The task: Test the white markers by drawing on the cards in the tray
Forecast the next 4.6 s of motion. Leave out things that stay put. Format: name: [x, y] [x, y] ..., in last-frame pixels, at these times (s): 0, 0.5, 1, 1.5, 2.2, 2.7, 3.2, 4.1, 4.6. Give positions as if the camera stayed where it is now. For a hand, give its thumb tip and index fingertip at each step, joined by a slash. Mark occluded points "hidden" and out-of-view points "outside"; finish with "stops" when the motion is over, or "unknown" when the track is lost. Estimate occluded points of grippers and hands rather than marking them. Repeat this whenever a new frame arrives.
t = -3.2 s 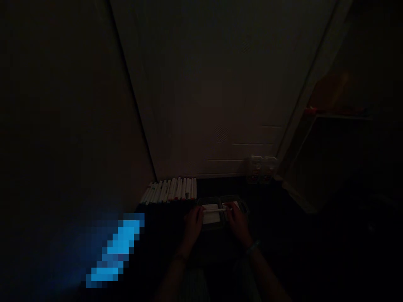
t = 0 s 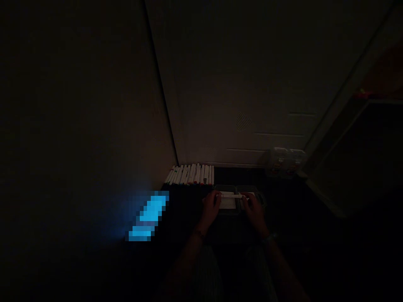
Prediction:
white marker with orange band: [231, 195] [234, 194] [232, 195] [227, 196] [221, 198] stops
right hand: [245, 198]/[242, 194] [252, 197]/[249, 194] [244, 199]/[242, 195] [238, 204]/[235, 198] [229, 211]/[226, 204] [229, 211]/[226, 205] [233, 208]/[230, 202] [226, 215]/[224, 210] [226, 215]/[224, 215]

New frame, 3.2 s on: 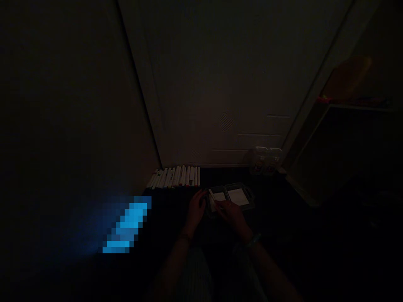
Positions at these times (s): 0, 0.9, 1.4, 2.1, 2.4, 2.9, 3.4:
right hand: [220, 208]/[216, 202] [212, 216]/[211, 211] [213, 216]/[211, 215] [213, 216]/[213, 218] [213, 216]/[213, 218] [214, 216]/[213, 218] [213, 221]/[208, 215]

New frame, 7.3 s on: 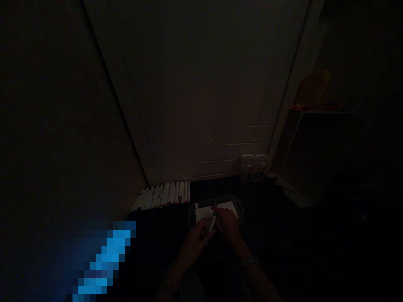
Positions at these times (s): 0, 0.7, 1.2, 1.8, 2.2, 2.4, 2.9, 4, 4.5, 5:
white marker with green band: [213, 222] [199, 214] [204, 211] [205, 215] [205, 214] [205, 214] [206, 215] stops
left hand: [214, 231]/[213, 219] [199, 211]/[204, 211] [197, 213]/[198, 212] [197, 217]/[198, 216] [196, 215]/[198, 215] [196, 216]/[198, 216] stops
right hand: [217, 218]/[213, 208] [216, 214]/[213, 215] [222, 210]/[218, 212] [222, 212]/[218, 214] [222, 212]/[218, 215] [222, 212]/[218, 215] [222, 213]/[219, 215] [219, 215]/[216, 218] stops

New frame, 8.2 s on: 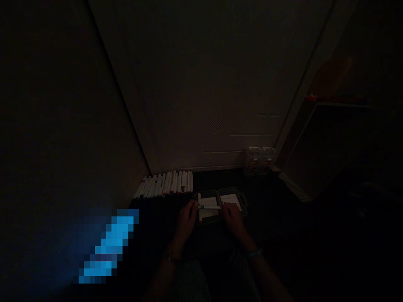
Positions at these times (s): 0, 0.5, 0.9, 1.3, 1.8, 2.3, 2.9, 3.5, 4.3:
right hand: [224, 206]/[221, 210] [222, 206]/[219, 205] [222, 206]/[219, 204] [225, 204]/[220, 199] [224, 205]/[221, 197] [224, 205]/[220, 198] stops

